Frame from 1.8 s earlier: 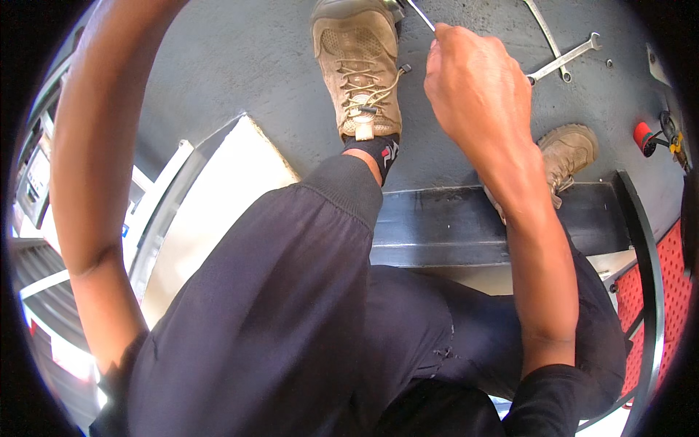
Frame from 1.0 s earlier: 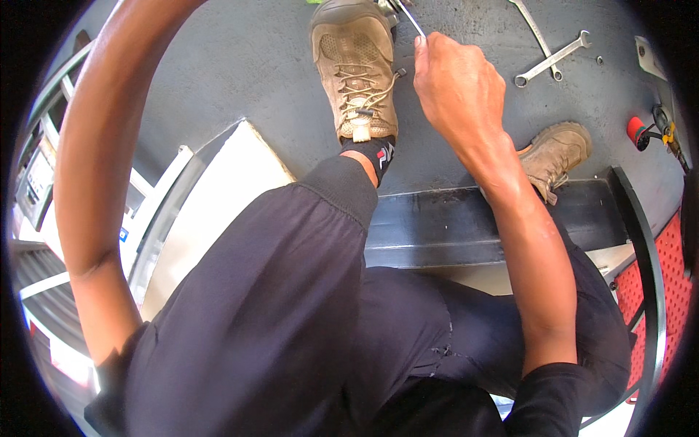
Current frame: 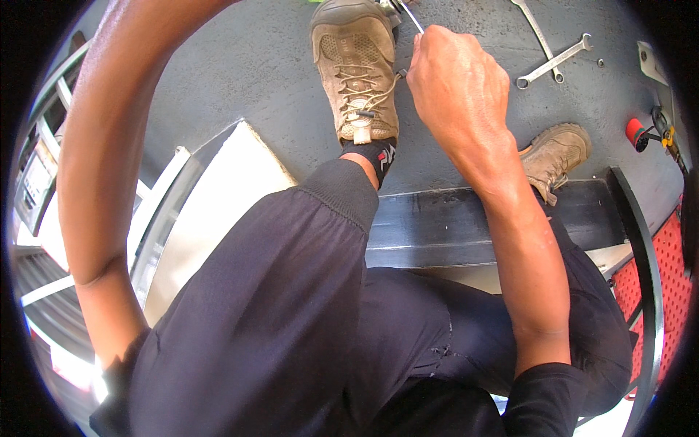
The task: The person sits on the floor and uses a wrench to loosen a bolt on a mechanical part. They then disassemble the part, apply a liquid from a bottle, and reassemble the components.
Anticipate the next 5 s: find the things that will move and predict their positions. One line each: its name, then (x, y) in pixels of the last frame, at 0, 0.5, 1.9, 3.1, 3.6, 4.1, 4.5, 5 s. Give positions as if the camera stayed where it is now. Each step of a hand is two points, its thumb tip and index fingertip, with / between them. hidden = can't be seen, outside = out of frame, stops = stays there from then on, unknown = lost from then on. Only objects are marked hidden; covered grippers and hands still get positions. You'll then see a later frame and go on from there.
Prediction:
silver combination wrench: (421, 29) (413, 28) (418, 27) (419, 45) (436, 50) (404, 12) (409, 26) (423, 44)
right hand: (415, 42)/(434, 60) (415, 43)/(430, 58) (423, 52)/(434, 60) (412, 57)/(426, 68) (429, 61)/(443, 69) (404, 55)/(421, 48) (394, 43)/(412, 53) (419, 57)/(433, 61)

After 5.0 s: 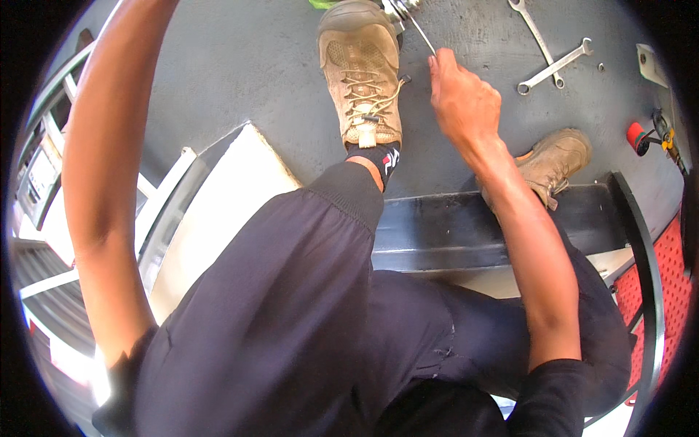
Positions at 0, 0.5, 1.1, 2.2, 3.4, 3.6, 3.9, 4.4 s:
swivel caster wheel with metal bracket: (394, 13) (394, 13) (394, 13) (394, 13) (420, 16) (425, 13) (425, 8) (409, 16)
silver combination wrench: (433, 50) (435, 55) (436, 56) (447, 61) (467, 63) stops
right hand: (432, 63)/(444, 67) (434, 70)/(439, 67) (430, 64)/(438, 66) (450, 82)/(458, 92) (443, 9)/(436, 1) outside/(436, 0) outside outside

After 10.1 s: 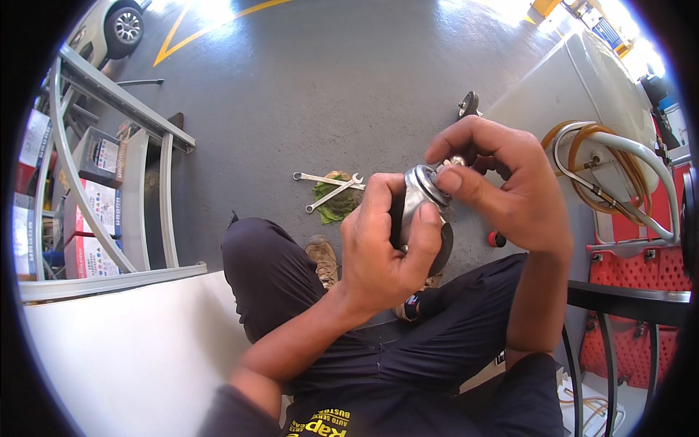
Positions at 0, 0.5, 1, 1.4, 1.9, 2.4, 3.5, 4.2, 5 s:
swivel caster wheel with metal bracket: (427, 214) (457, 214) (484, 217) (480, 216) (485, 208) (470, 214) (462, 215) (490, 223) (492, 232)
left hand: (429, 207)/(415, 190) (462, 210)/(441, 196) (488, 208)/(467, 198) (485, 207)/(465, 196) (474, 199)/(469, 188) (467, 189)/(466, 187) (451, 177)/(464, 180) (480, 192)/(478, 186) (478, 194)/(506, 195)
right hand: (438, 173)/(446, 161) (473, 166)/(467, 159) (489, 169)/(480, 165) (486, 172)/(476, 166) (508, 151)/(485, 155) (486, 166)/(485, 165) (485, 167)/(474, 160) (515, 206)/(506, 175) (534, 197)/(526, 177)

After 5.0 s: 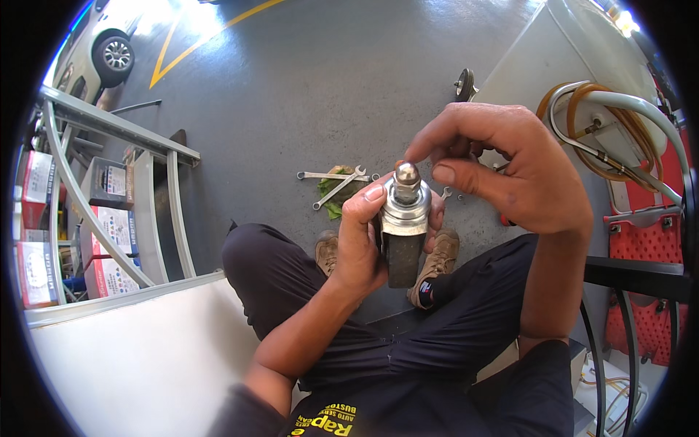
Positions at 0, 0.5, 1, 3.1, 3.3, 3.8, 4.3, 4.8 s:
swivel caster wheel with metal bracket: (404, 226) (409, 223) (396, 224) (377, 223) (379, 223) (385, 226) (390, 224) (391, 219)
left hand: (371, 187)/(427, 181) (374, 178)/(425, 191) (379, 177)/(417, 208) (369, 174)/(399, 208) (372, 175)/(399, 214) (377, 177)/(412, 212) (373, 176)/(419, 196) (370, 181)/(401, 184)
right hand: (436, 180)/(424, 158) (430, 168)/(422, 152) (423, 166)/(414, 151) (402, 170)/(387, 155) (406, 170)/(392, 154) (411, 169)/(395, 156) (414, 174)/(400, 157) (412, 181)/(399, 161)

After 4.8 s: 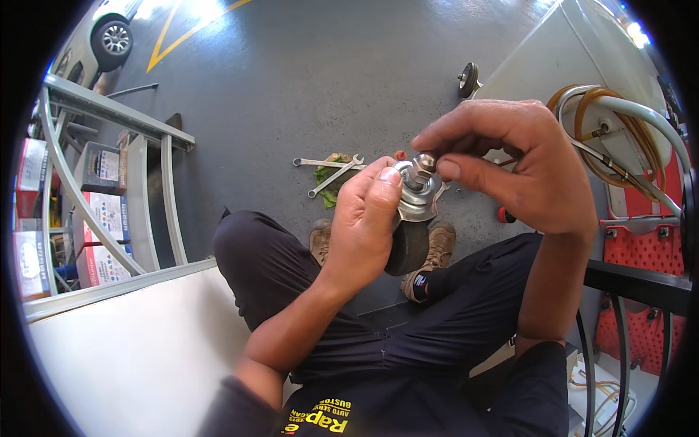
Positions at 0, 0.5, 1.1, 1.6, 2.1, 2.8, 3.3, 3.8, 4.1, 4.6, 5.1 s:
swivel caster wheel with metal bracket: (412, 214) (411, 215) (416, 217) (414, 214) (394, 214) (403, 212) (395, 208) (436, 251) (370, 109) (360, 160) (367, 172)
silver combination wrench: hidden hidden hidden hidden hidden hidden hidden (377, 225) (377, 225) (377, 225) (383, 183)
left hand: (388, 167)/(421, 173) (385, 165)/(423, 176) (384, 164)/(428, 179) (383, 156)/(418, 180) (363, 159)/(396, 178) (395, 162)/(432, 192) (383, 152)/(423, 178) (428, 175)/(458, 200) (388, 36)/(397, 63) (364, 159)/(356, 157) (370, 173)/(365, 168)
right hand: (443, 170)/(428, 145) (435, 164)/(424, 144) (432, 177)/(416, 150) (426, 162)/(433, 150) (401, 156)/(414, 155) (435, 153)/(421, 155) (422, 173)/(413, 145) (555, 155)/(548, 102) (516, 133)/(505, 120) (385, 170)/(388, 170) (384, 185)/(388, 184)

